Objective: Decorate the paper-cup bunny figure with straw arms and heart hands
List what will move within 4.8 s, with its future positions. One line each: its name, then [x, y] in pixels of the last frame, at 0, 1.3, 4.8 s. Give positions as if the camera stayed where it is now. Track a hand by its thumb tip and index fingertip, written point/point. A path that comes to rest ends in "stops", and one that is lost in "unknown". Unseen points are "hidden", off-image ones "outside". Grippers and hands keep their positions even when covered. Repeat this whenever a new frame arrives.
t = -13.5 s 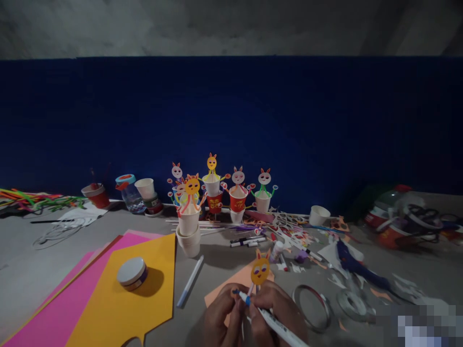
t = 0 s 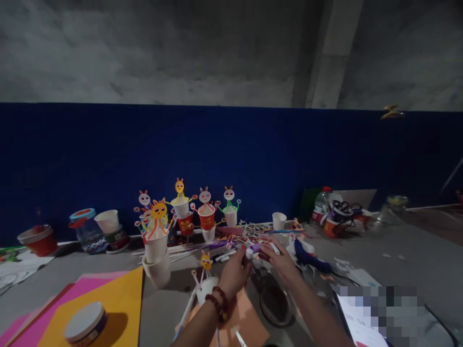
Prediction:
white marker with blue tip: [274, 248] [281, 264] [314, 303]
purple and white glue stick: [249, 255] [249, 267] [195, 246]
left hand: [255, 260]/[252, 254] [244, 281]/[249, 279] [189, 282]/[199, 276]
right hand: [261, 242]/[259, 239] [263, 257]/[261, 246] [291, 277]/[281, 276]

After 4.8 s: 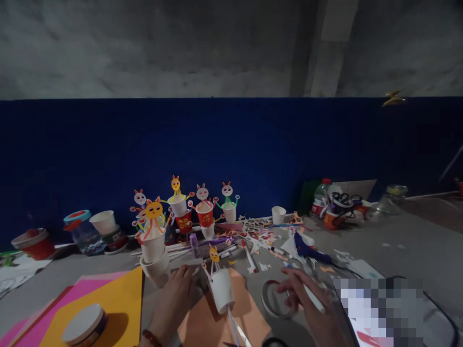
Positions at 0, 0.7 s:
white marker with blue tip: [313, 297] [229, 252]
left hand: [187, 281]/[198, 274] [189, 304]/[194, 303]
right hand: [289, 273]/[279, 271] [223, 255]/[223, 247]

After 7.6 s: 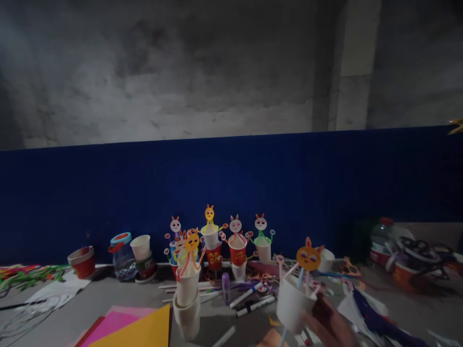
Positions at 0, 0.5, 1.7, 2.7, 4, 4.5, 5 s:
white paper-cup bunny with orange head and pink straw arms: hidden [307, 240] [263, 230] [258, 231] [262, 231] stops
left hand: [194, 242]/[196, 238] [200, 240]/[203, 237] [208, 238]/[211, 236] [202, 238]/[207, 239] unknown

